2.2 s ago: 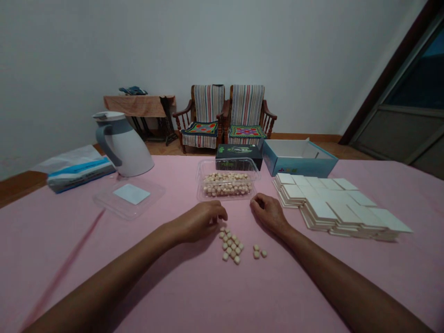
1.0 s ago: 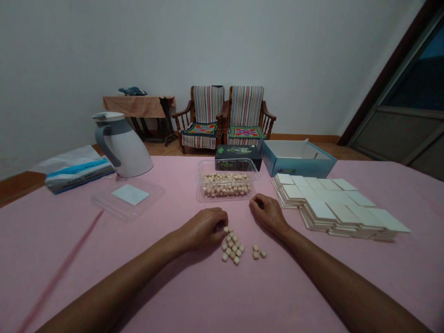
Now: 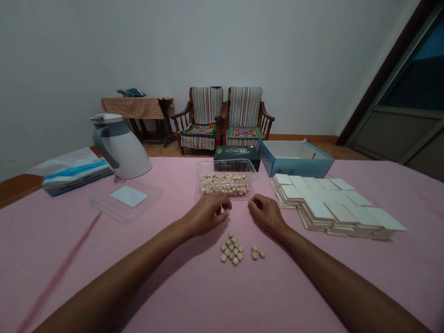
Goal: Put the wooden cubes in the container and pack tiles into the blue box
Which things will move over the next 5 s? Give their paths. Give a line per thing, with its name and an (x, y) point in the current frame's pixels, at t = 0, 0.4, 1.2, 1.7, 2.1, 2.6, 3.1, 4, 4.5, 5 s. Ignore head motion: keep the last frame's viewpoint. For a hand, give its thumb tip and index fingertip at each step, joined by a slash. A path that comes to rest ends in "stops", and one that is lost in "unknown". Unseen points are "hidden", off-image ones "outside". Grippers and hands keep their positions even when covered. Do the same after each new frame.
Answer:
small wooden cube: hidden hidden hidden hidden hidden (242, 216) (243, 193) hidden hidden hidden
left hand: (225, 212)/(230, 212) (221, 207)/(225, 208) (215, 218)/(220, 219) (207, 209)/(210, 208) (208, 210)/(211, 209) stops
right hand: (252, 203)/(251, 208) (252, 203)/(252, 208) (252, 256)/(244, 248) (220, 267)/(214, 238) (222, 233)/(213, 225) (248, 219)/(240, 215) (250, 199)/(243, 198) (239, 205)/(233, 205) (227, 213)/(221, 215) (244, 183)/(238, 180)

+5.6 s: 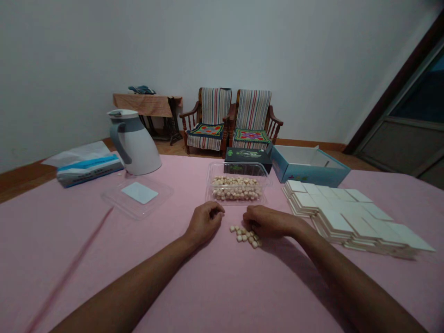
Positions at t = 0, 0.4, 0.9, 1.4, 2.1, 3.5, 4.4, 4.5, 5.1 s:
small wooden cube: (239, 232) (239, 232) (239, 232) (239, 232) (239, 232) (239, 232) (239, 232) (239, 232) (239, 217)
right hand: (258, 228)/(253, 233) (268, 183)/(262, 177) (256, 234)/(250, 234) (265, 193)/(258, 191) (247, 229)/(240, 228) (262, 191)/(254, 189) (266, 185)/(256, 179) (263, 187)/(254, 184) (250, 220)/(242, 220)

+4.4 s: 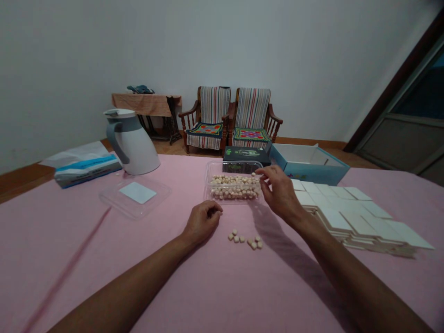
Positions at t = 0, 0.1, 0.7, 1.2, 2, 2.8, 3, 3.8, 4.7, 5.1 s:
small wooden cube: (234, 232) (234, 232) (236, 216) hidden hidden hidden hidden hidden hidden hidden
small wooden cube: (237, 239) (237, 239) (237, 239) (237, 239) (237, 239) (236, 237) (237, 226) hidden hidden hidden
right hand: (263, 183)/(254, 177) (260, 186)/(251, 183) (247, 219)/(239, 219) (254, 193)/(247, 192) (263, 183)/(256, 178) (242, 239)/(235, 240) (245, 229)/(239, 229) (267, 245)/(257, 242) (261, 197)/(257, 197) (262, 248)/(255, 246)

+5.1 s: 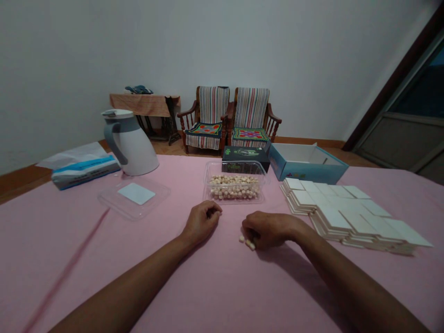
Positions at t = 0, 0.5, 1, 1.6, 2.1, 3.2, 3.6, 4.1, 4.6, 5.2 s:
clear plastic lid with colorful label: (135, 195) (135, 195) (135, 195) (135, 195) (135, 195) (135, 195) (135, 195) (135, 195) (137, 195) (140, 204)
small wooden cube: (248, 242) (248, 242) (248, 242) (248, 242) (250, 199) hidden hidden hidden hidden hidden
left hand: (218, 213)/(222, 214) (218, 214)/(222, 214) (217, 214)/(222, 215) (218, 214)/(222, 215) (218, 214)/(222, 215) (218, 214)/(222, 214) (217, 215)/(222, 215) (183, 213)/(187, 202) (149, 217)/(146, 211) (144, 206)/(147, 206)
right hand: (262, 248)/(255, 247) (259, 194)/(257, 193) (255, 240)/(249, 238) (251, 220)/(250, 219) (256, 206)/(251, 205) (255, 184)/(253, 188) (236, 213)/(240, 216) (238, 216)/(241, 218) stops

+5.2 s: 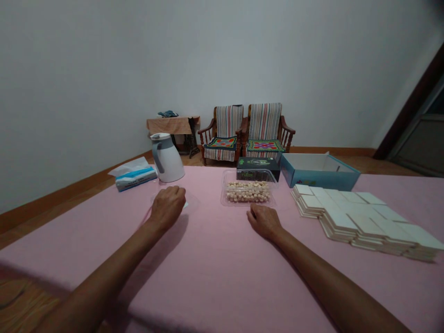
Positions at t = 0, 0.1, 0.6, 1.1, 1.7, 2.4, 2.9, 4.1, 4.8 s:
clear plastic lid with colorful label: (175, 201) (175, 202) (172, 199) (195, 179) (217, 156) (245, 178) (246, 179) stops
left hand: (181, 198)/(183, 200) (182, 202)/(182, 201) (194, 208)/(196, 208) (183, 173)/(182, 175) (181, 148)/(180, 150) (224, 169)/(222, 169) (224, 171)/(222, 171) (228, 164)/(224, 172) (229, 163)/(227, 172)
right hand: (250, 212)/(252, 215) (250, 212)/(252, 215) (250, 211)/(252, 214) (249, 210)/(252, 215) (263, 166)/(265, 157) (268, 169)/(268, 173) (269, 172)/(271, 176) (264, 163)/(267, 172) (264, 166)/(264, 175)

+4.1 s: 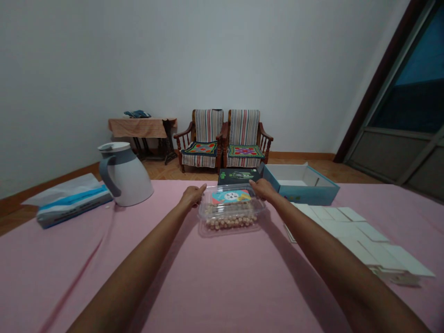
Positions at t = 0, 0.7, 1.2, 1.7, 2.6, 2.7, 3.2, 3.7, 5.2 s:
clear plastic container: (231, 218) (231, 217) (232, 218) (232, 219) (232, 219) (231, 221) (226, 228) (218, 235) hidden
clear plastic lid with colorful label: (231, 200) (231, 201) (231, 202) (232, 202) (232, 202) (231, 203) (226, 209) (218, 214) hidden
left hand: (208, 184)/(204, 195) (210, 184)/(207, 194) (209, 202)/(201, 218) (210, 209)/(205, 222) (209, 211)/(209, 212) (209, 213)/(210, 211) (201, 222)/(204, 216) (192, 232)/(194, 225) unknown
right hand: (249, 181)/(253, 191) (250, 184)/(250, 194) (263, 194)/(264, 208) (258, 204)/(265, 214) (259, 207)/(260, 211) (259, 208)/(260, 212) (256, 215)/(257, 221) (264, 222)/(252, 231) (248, 243)/(246, 249)

